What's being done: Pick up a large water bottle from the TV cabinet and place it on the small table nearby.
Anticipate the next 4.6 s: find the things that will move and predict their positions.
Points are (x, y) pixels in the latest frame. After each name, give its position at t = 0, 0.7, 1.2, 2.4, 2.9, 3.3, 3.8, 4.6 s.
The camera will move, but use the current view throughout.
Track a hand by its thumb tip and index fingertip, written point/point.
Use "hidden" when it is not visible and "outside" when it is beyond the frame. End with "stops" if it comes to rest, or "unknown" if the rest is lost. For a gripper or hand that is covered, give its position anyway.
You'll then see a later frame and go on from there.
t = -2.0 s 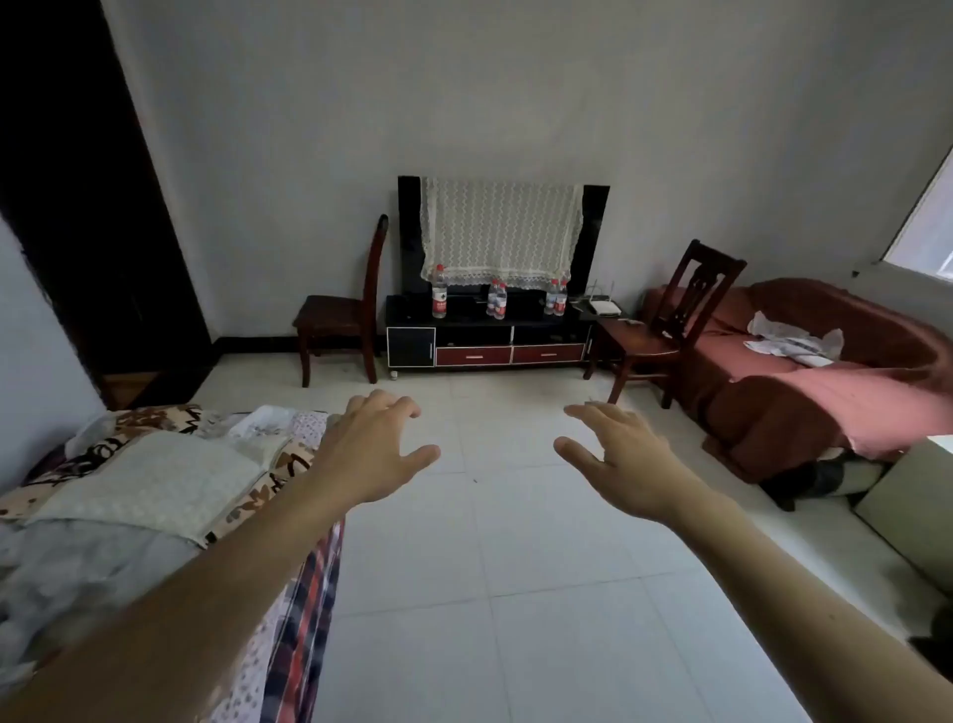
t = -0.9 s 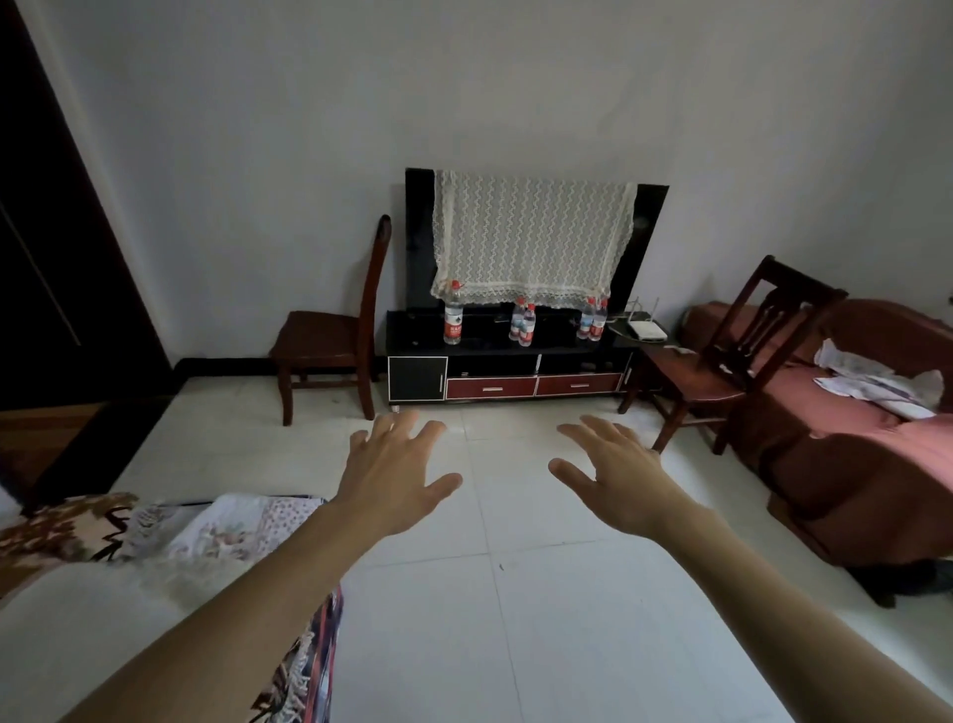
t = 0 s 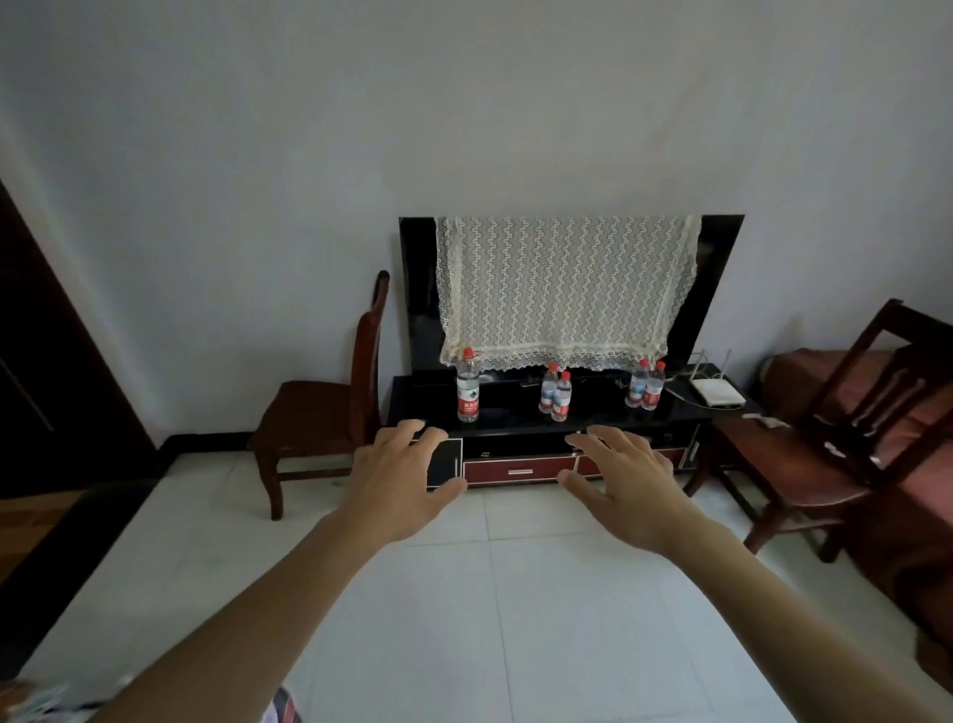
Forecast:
large water bottle with red cap and carry handle: (468, 386) (468, 386) (468, 386) (468, 386) (470, 386) (475, 395) (480, 359) (496, 279)
left hand: (464, 476)/(445, 430) (422, 370)/(414, 350) (437, 335)/(429, 324) (457, 349)/(453, 345) (472, 370)/(466, 352) (476, 378)/(471, 365) (482, 341)/(479, 324) (499, 258)/(492, 244)
right hand: (561, 470)/(569, 431) (477, 350)/(488, 338) (480, 324)/(488, 319) (480, 344)/(489, 348) (487, 375)/(495, 378) (488, 381)/(492, 386) (494, 347)/(496, 360) (533, 307)/(520, 319)

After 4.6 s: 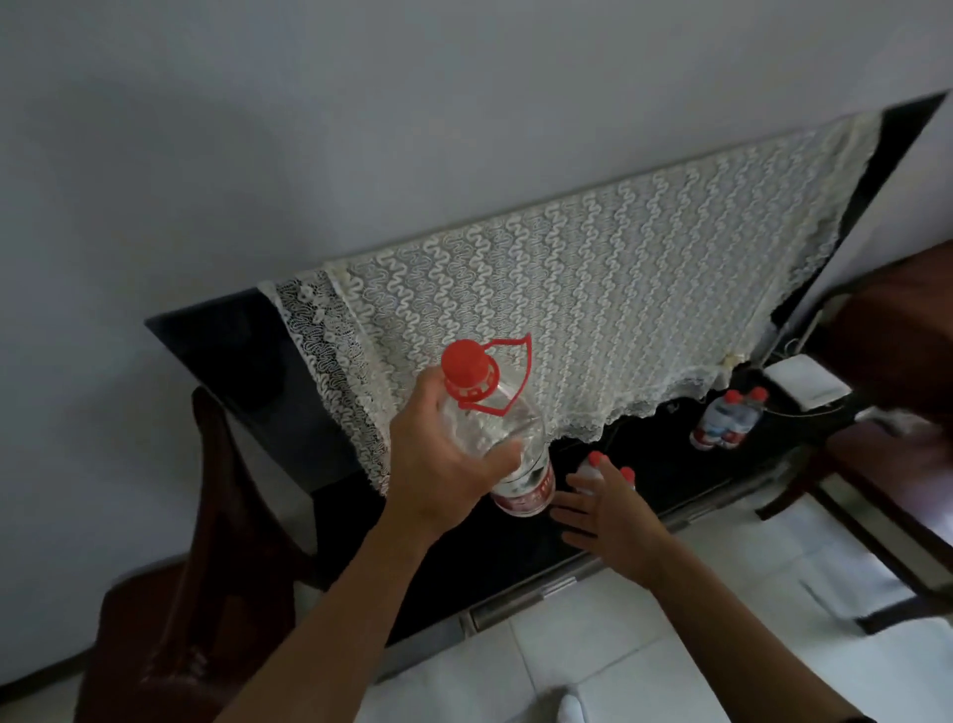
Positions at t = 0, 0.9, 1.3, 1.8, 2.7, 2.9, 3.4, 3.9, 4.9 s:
large water bottle with red cap and carry handle: (497, 432) outside outside hidden hidden hidden hidden hidden hidden
left hand: (522, 442)/(479, 383) outside unknown
right hand: (597, 458)/(564, 481) outside outside unknown

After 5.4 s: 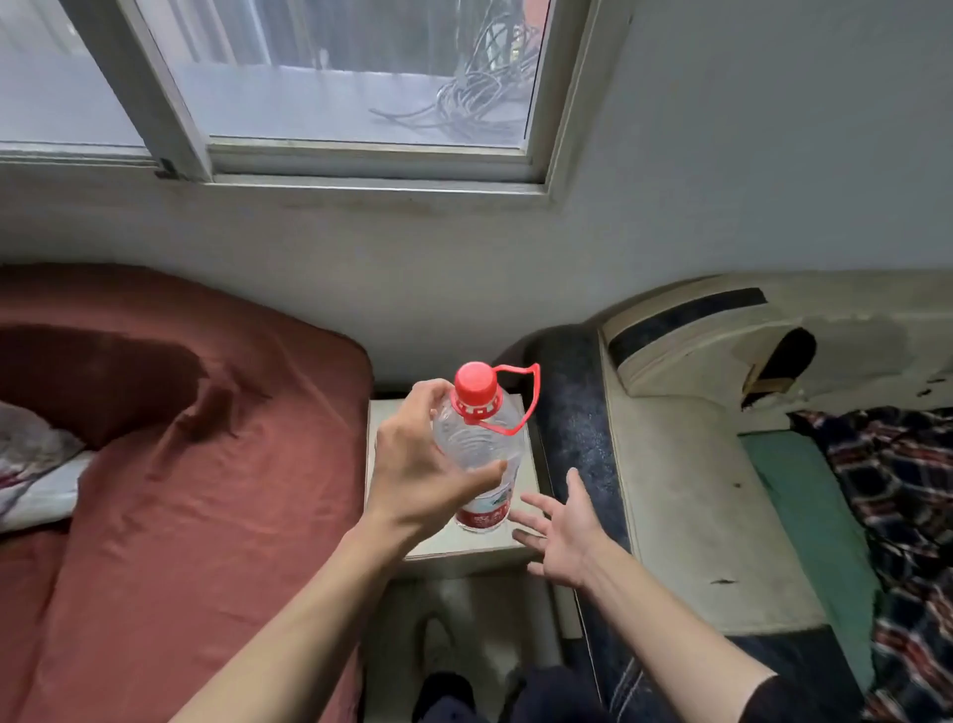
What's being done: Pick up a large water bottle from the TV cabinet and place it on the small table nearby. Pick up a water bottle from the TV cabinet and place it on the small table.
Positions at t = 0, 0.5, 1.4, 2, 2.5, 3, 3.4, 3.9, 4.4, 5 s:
large water bottle with red cap and carry handle: (479, 447) (476, 403) (469, 414) (459, 428) (459, 428) (459, 428) (459, 428) (459, 428) (459, 428) hidden
left hand: (509, 457)/(463, 393) (494, 426)/(466, 378) (480, 433)/(458, 396) (456, 460)/(426, 420) (449, 398)/(422, 357) (444, 364)/(408, 310) (503, 419)/(436, 371) (420, 680)/(322, 636) unknown
right hand: (567, 469)/(515, 497) (527, 444)/(528, 436) (518, 448)/(517, 426) (519, 428)/(521, 406) (514, 379)/(522, 344) (509, 358)/(518, 316) (555, 397)/(552, 344) (488, 598)/(455, 510) unknown

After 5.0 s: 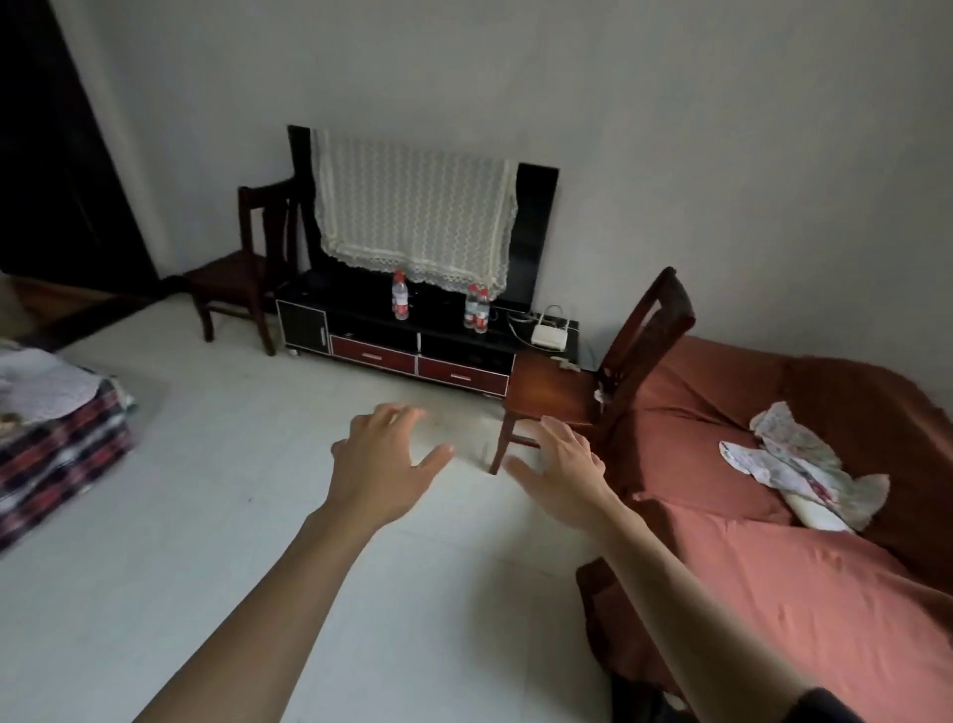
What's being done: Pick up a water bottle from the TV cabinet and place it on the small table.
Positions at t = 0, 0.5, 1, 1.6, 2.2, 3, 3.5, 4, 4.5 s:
left hand: (448, 440)/(423, 411) (463, 401)/(439, 388) (414, 363)/(393, 357) (347, 288)/(334, 283) (368, 237)/(356, 233) (354, 223)/(349, 222) (363, 222)/(359, 220) (386, 220)/(386, 219) (393, 242)/(395, 243)
right hand: (506, 455)/(520, 417) (517, 396)/(525, 366) (478, 350)/(484, 327) (398, 283)/(406, 266) (401, 234)/(407, 223) (378, 222)/(389, 218) (388, 223)/(399, 223) (406, 225)/(417, 227) (403, 243)/(417, 247)

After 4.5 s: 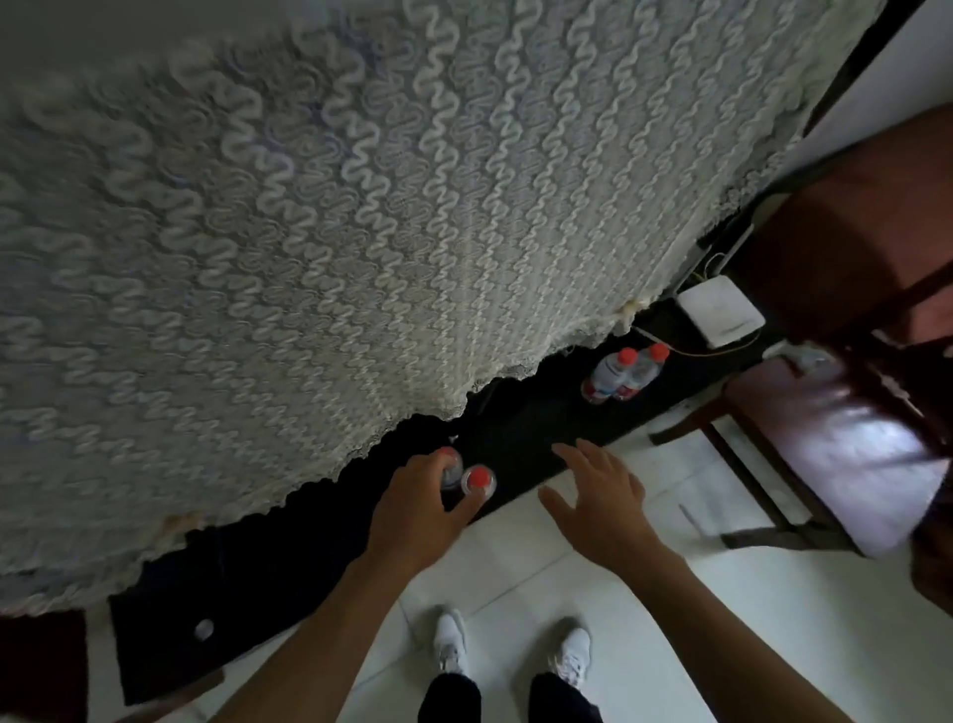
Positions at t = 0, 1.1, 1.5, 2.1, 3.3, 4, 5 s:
small water bottle with red cap and red label: (478, 482) (487, 495) (500, 503) (643, 408) outside hidden hidden
left hand: (481, 491)/(457, 464) (504, 506)/(484, 481) (512, 522)/(499, 491) (704, 443)/(656, 387) unknown
right hand: (540, 485)/(558, 438) (522, 531)/(536, 500) (545, 537)/(560, 509) (725, 480)/(710, 465) outside unknown

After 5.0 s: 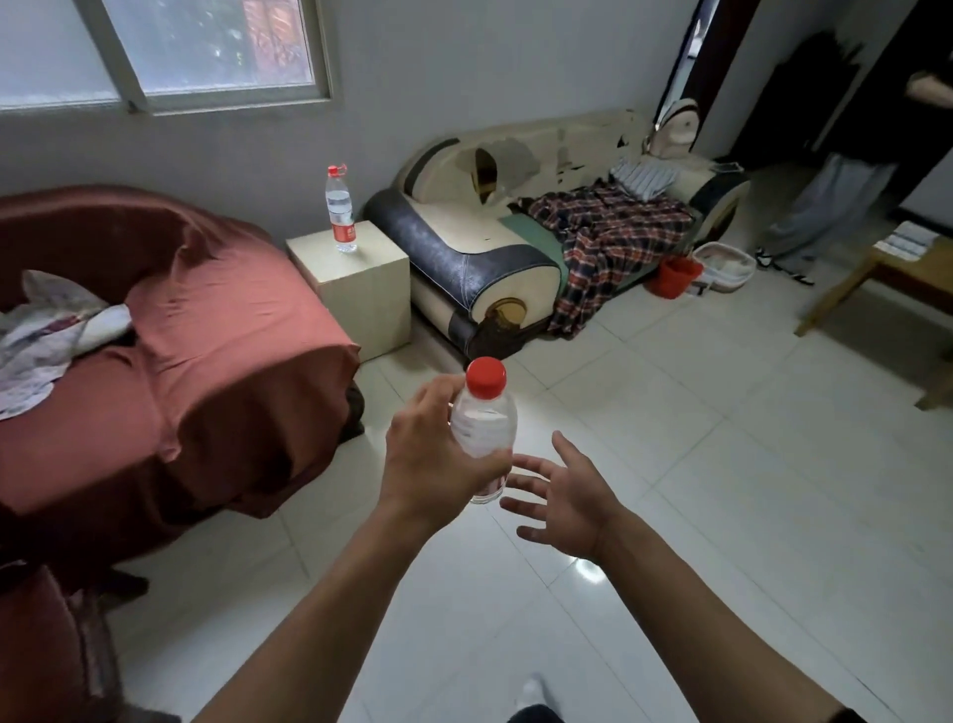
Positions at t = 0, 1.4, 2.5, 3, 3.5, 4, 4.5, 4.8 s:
small water bottle with red cap and red label: (484, 428) (414, 159) (366, 108) (315, 109) (290, 129) (298, 174) (309, 208) (311, 218)
left hand: (513, 449)/(478, 392) (430, 162)/(407, 141) (377, 111)/(362, 99) (325, 110)/(311, 101) (304, 132)/(288, 122) (308, 179)/(295, 169) (317, 211)/(306, 204) (319, 221)/(307, 214)
right hand: (549, 435)/(504, 465) (452, 186)/(435, 216) (387, 140)/(377, 162) (342, 133)/(338, 154) (322, 155)/(314, 173) (318, 185)/(318, 193) (326, 210)/(327, 217) (330, 212)/(333, 221)

